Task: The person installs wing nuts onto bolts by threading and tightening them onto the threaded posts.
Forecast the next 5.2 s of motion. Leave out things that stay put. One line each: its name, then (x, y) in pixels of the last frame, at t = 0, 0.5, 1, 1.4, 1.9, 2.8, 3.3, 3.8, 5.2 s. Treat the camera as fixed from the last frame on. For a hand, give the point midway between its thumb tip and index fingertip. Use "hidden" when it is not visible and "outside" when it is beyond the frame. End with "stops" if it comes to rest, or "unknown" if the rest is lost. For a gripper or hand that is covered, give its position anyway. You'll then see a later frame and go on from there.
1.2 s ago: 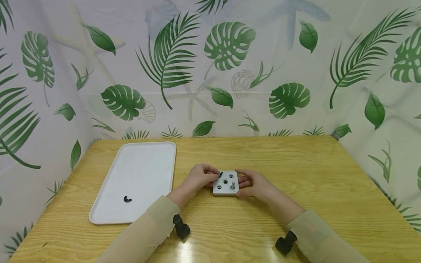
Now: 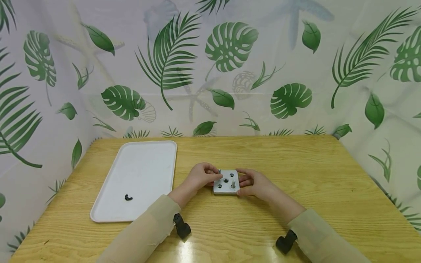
left hand: (226, 171) (223, 171) (224, 172) (227, 172) (225, 171) (224, 171) (224, 172) (211, 169) (162, 174)

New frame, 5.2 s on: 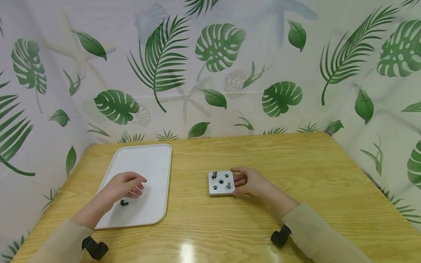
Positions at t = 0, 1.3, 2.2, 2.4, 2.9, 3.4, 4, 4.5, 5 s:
black wing nut: (124, 203) (125, 203) (123, 206) (125, 202) (142, 190) (160, 184) (179, 176) (197, 172) (216, 173)
left hand: (157, 177) (139, 192) (139, 195) (141, 193) (156, 183) (171, 177) (189, 170) (204, 166) (222, 166)

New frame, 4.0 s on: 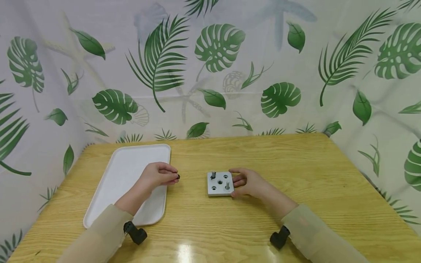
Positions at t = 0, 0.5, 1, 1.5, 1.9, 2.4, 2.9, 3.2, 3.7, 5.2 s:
black wing nut: (178, 177) (196, 172) (215, 173) (226, 178) (229, 181) (232, 180) (232, 181) (235, 187) (239, 187) hidden
left hand: (187, 170) (203, 166) (220, 167) (230, 172) (233, 173) (234, 172) (235, 173) (233, 176) (235, 171) (244, 179)

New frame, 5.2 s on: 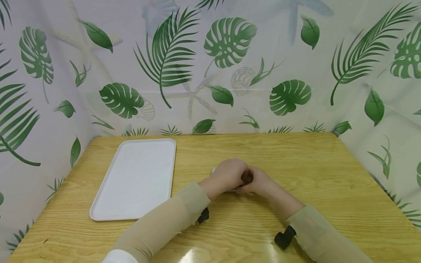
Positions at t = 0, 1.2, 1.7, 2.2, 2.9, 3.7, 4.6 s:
left hand: (249, 178) (239, 168) (238, 171) (237, 171) (232, 178) (234, 173) (239, 173)

